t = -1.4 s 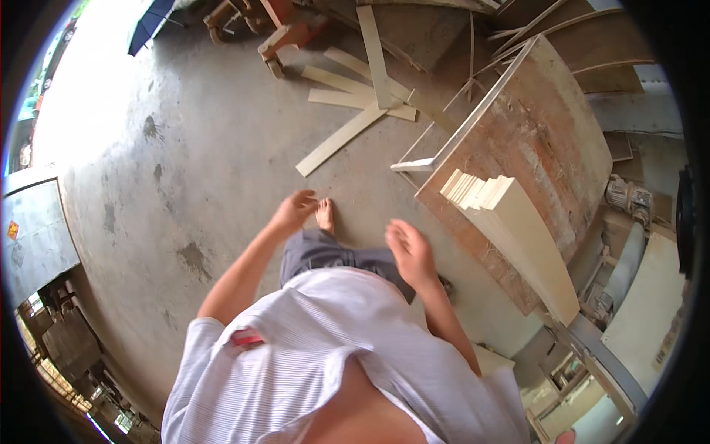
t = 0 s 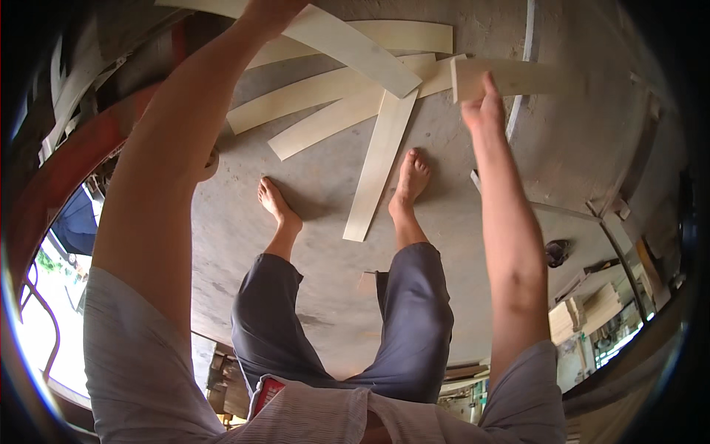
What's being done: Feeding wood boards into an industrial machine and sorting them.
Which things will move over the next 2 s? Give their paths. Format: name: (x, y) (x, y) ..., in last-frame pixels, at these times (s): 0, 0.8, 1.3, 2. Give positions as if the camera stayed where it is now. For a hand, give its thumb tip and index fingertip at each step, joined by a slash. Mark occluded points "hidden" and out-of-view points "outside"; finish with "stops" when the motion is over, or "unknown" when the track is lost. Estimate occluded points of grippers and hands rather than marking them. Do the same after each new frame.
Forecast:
long pale wood board: (311, 28) (307, 67) (319, 88) (340, 103)
long pale wood board: (519, 78) (400, 102) (385, 102) (385, 95)
long pale wood board: (379, 158) (379, 158) (379, 158) (329, 227)
left hand: (276, 27)/outside (291, 85)/(277, 50) (317, 126)/(305, 93) (354, 138)/(350, 122)
right hand: (477, 76)/(469, 76) (385, 156)/(387, 160) (346, 148)/(360, 150) (364, 138)/(366, 134)

